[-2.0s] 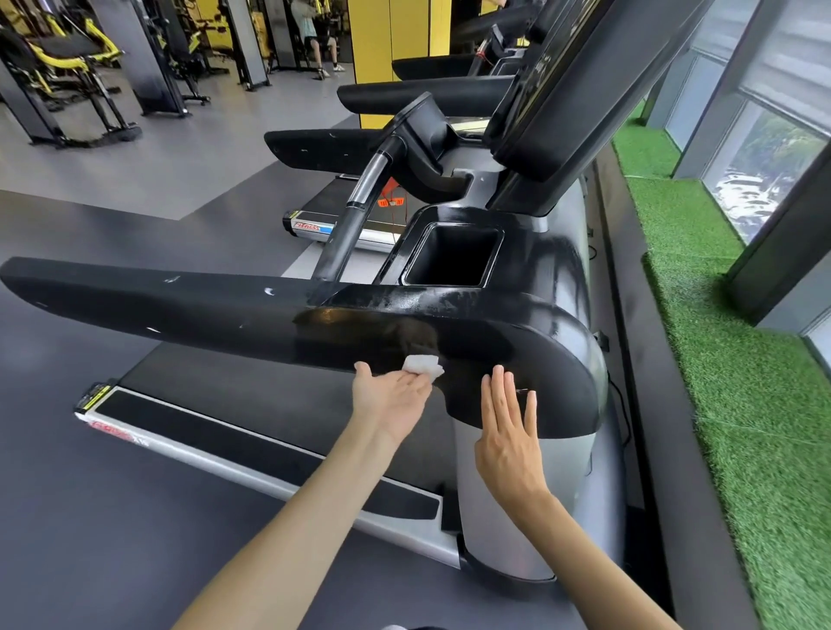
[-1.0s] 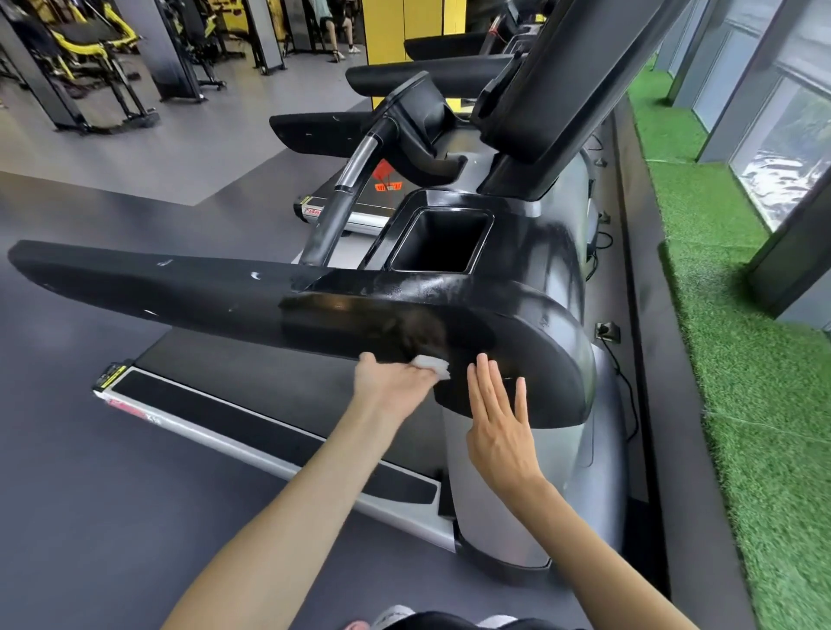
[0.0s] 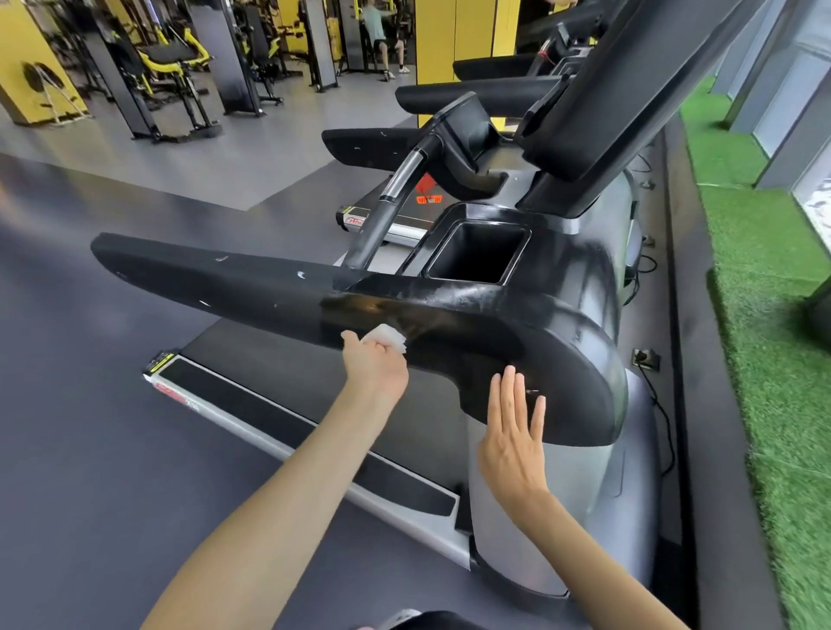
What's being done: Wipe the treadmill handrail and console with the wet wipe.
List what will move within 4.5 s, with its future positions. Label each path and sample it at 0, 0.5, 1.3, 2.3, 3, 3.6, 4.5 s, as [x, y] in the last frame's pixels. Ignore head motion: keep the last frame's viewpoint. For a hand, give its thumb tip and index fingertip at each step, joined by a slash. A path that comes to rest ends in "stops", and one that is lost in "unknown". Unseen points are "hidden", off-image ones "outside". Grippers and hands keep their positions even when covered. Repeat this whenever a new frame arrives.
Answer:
white wet wipe: [386, 338] [473, 390] [467, 403] [485, 408] [468, 380] [499, 335] [561, 358]
left hand: [357, 336]/[401, 347] [446, 377]/[484, 389] [487, 398]/[475, 396] [525, 412]/[498, 383] [507, 419]/[466, 374] [497, 390]/[504, 339] [524, 401]/[566, 360]
right hand: [512, 435]/[507, 378] [560, 448]/[554, 384] [573, 443]/[553, 384] [571, 438]/[556, 386] [574, 442]/[558, 385] [573, 439]/[559, 385] [587, 454]/[581, 397]

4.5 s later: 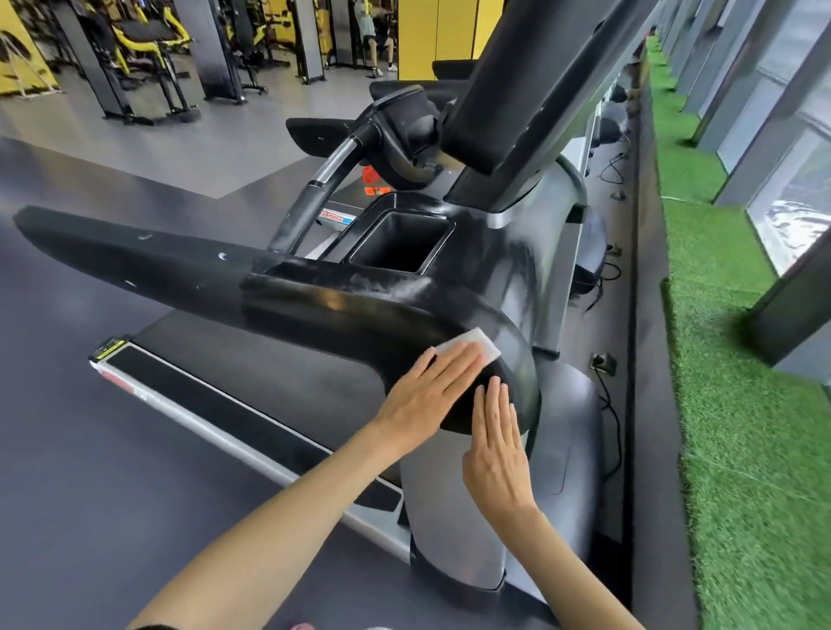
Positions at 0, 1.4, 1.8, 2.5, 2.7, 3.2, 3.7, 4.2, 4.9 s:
white wet wipe: [471, 348] [420, 376] [416, 367] [496, 390] [466, 341] [456, 312] [516, 384] [494, 454] [448, 450]
left hand: [435, 389]/[474, 349] [391, 431]/[423, 373] [397, 422]/[419, 360] [457, 414]/[500, 396] [436, 386]/[472, 340] [428, 367]/[460, 309] [488, 398]/[522, 388] [461, 461]/[488, 463] [438, 437]/[441, 436]
right hand: [492, 443]/[490, 387] [497, 443]/[495, 389] [496, 444]/[495, 390] [505, 470]/[510, 416] [503, 473]/[508, 420] [498, 489]/[508, 426] [509, 488]/[516, 431] [517, 497]/[507, 470] [460, 459]/[455, 451]

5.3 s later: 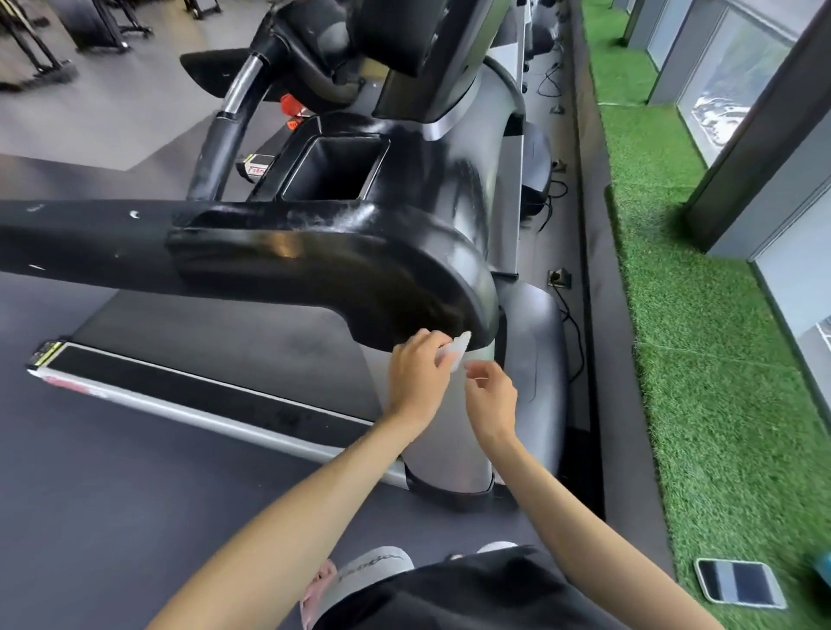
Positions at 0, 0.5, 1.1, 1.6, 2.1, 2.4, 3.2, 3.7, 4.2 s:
white wet wipe: [454, 348] [405, 347] [379, 334] [410, 331] [358, 324] [389, 319] [479, 283] [463, 350] [305, 343]
left hand: [446, 347]/[447, 350] [392, 351]/[393, 358] [381, 342]/[382, 348] [410, 332]/[421, 344] [354, 332]/[360, 330] [379, 310]/[392, 319] [463, 299]/[475, 295] [444, 365]/[448, 370] [287, 337]/[301, 337]
right hand: [476, 384]/[464, 366] [473, 378]/[464, 350] [469, 384]/[462, 353] [471, 381]/[465, 350] [472, 378]/[464, 351] [474, 374]/[463, 350] [481, 366]/[472, 345] [498, 394]/[484, 379] [402, 395]/[388, 384]

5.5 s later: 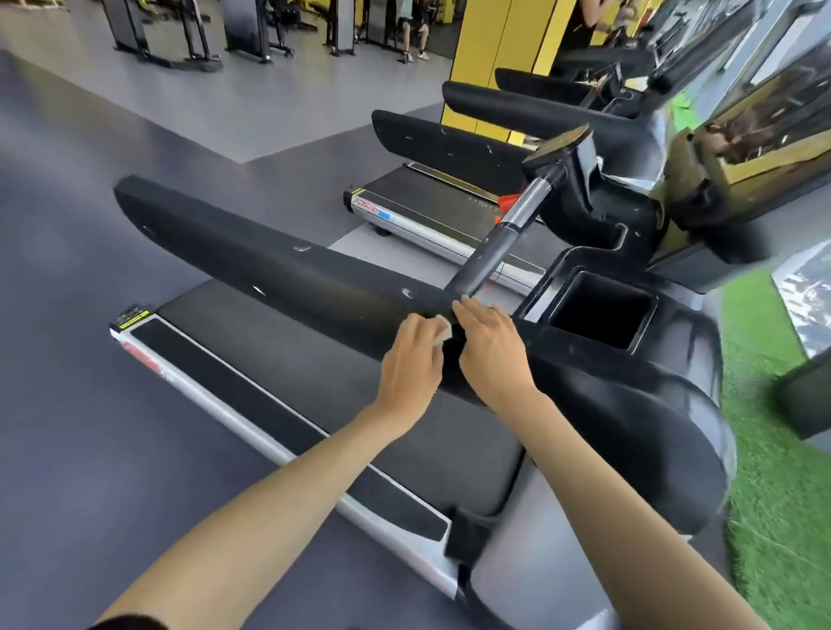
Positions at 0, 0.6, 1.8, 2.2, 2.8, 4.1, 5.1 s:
white wet wipe: [441, 330] [370, 303] [377, 305] [328, 295] [420, 350] [350, 341] [294, 268]
left hand: [431, 340]/[444, 331] [369, 313]/[374, 305] [369, 315]/[376, 307] [326, 308]/[330, 292] [410, 372]/[433, 365] [344, 329]/[354, 352] [297, 280]/[304, 277]
right hand: [483, 349]/[465, 306] [473, 340]/[457, 307] [453, 326]/[440, 321] [455, 326]/[441, 319] [455, 329]/[445, 312] [420, 321]/[401, 275] [371, 306]/[362, 259]

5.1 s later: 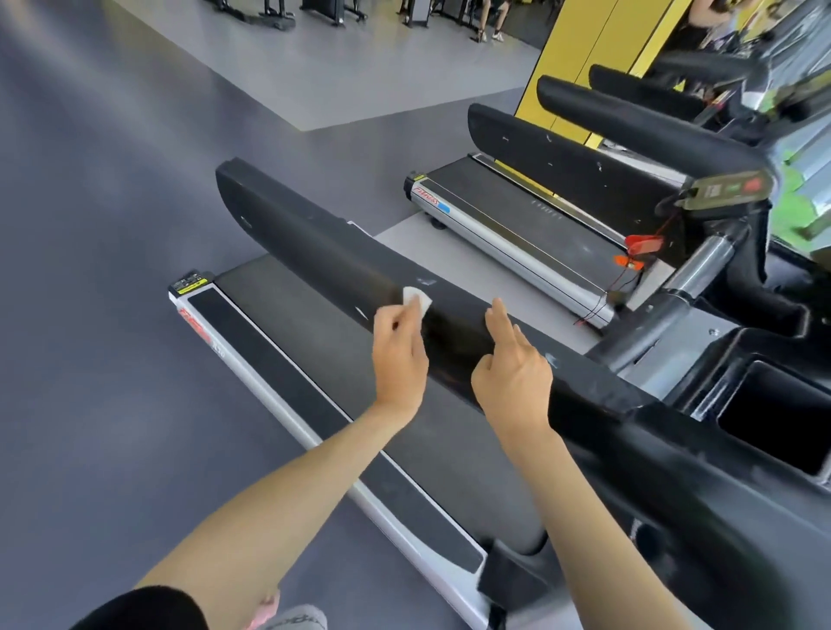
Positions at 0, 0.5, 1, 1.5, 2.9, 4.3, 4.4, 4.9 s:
white wet wipe: [415, 301] [472, 339] [436, 310] [388, 286] [361, 306] [371, 316] [389, 340] [345, 279]
left hand: [418, 317]/[423, 313] [476, 335]/[480, 346] [436, 304]/[438, 321] [386, 284]/[393, 300] [357, 303]/[369, 320] [363, 319]/[375, 327] [385, 336]/[395, 346] [340, 275]/[340, 300]
right hand: [505, 367]/[499, 307] [497, 347]/[493, 311] [483, 373]/[483, 322] [439, 342]/[445, 290] [439, 357]/[435, 297] [448, 351]/[438, 286] [451, 354]/[442, 292] [400, 310]/[400, 266]

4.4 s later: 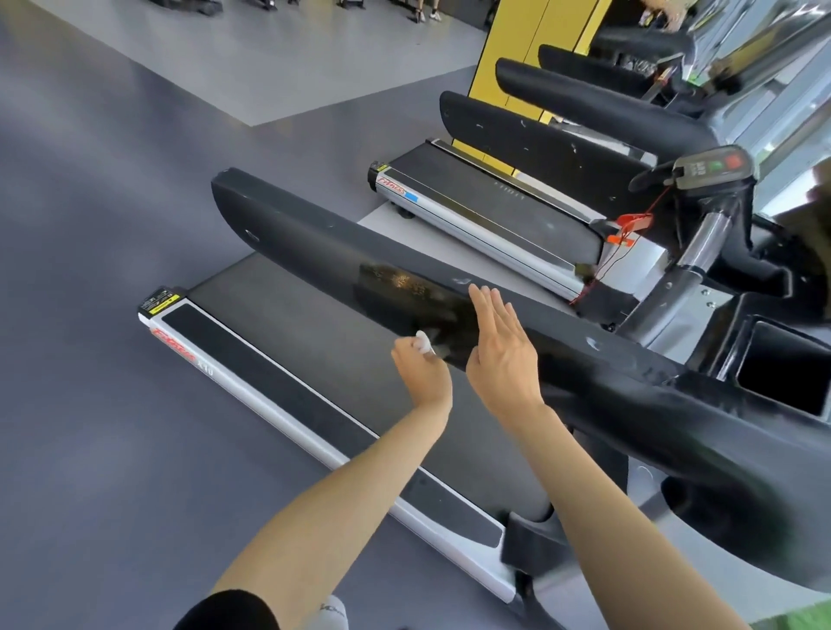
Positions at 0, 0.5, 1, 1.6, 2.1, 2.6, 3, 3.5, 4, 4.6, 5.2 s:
white wet wipe: [423, 342] [380, 287] [384, 262] [292, 228] [320, 227] [309, 227] [316, 225] [265, 199] [247, 194] [236, 192] [221, 197]
left hand: [418, 339]/[430, 347] [373, 284]/[379, 310] [382, 272]/[389, 279] [281, 241]/[295, 249] [315, 235]/[319, 247] [294, 233]/[311, 225] [311, 237]/[318, 224] [261, 209]/[270, 212] [240, 201]/[249, 215] [233, 201]/[237, 208] [215, 215]/[226, 210]
right hand: [495, 350]/[481, 291] [447, 314]/[437, 269] [413, 281]/[413, 235] [413, 286]/[402, 260] [333, 252]/[342, 236] [346, 271]/[352, 233] [342, 273]/[349, 232] [345, 282]/[342, 236] [314, 261]/[315, 205] [300, 268]/[291, 218] [309, 275]/[296, 228]

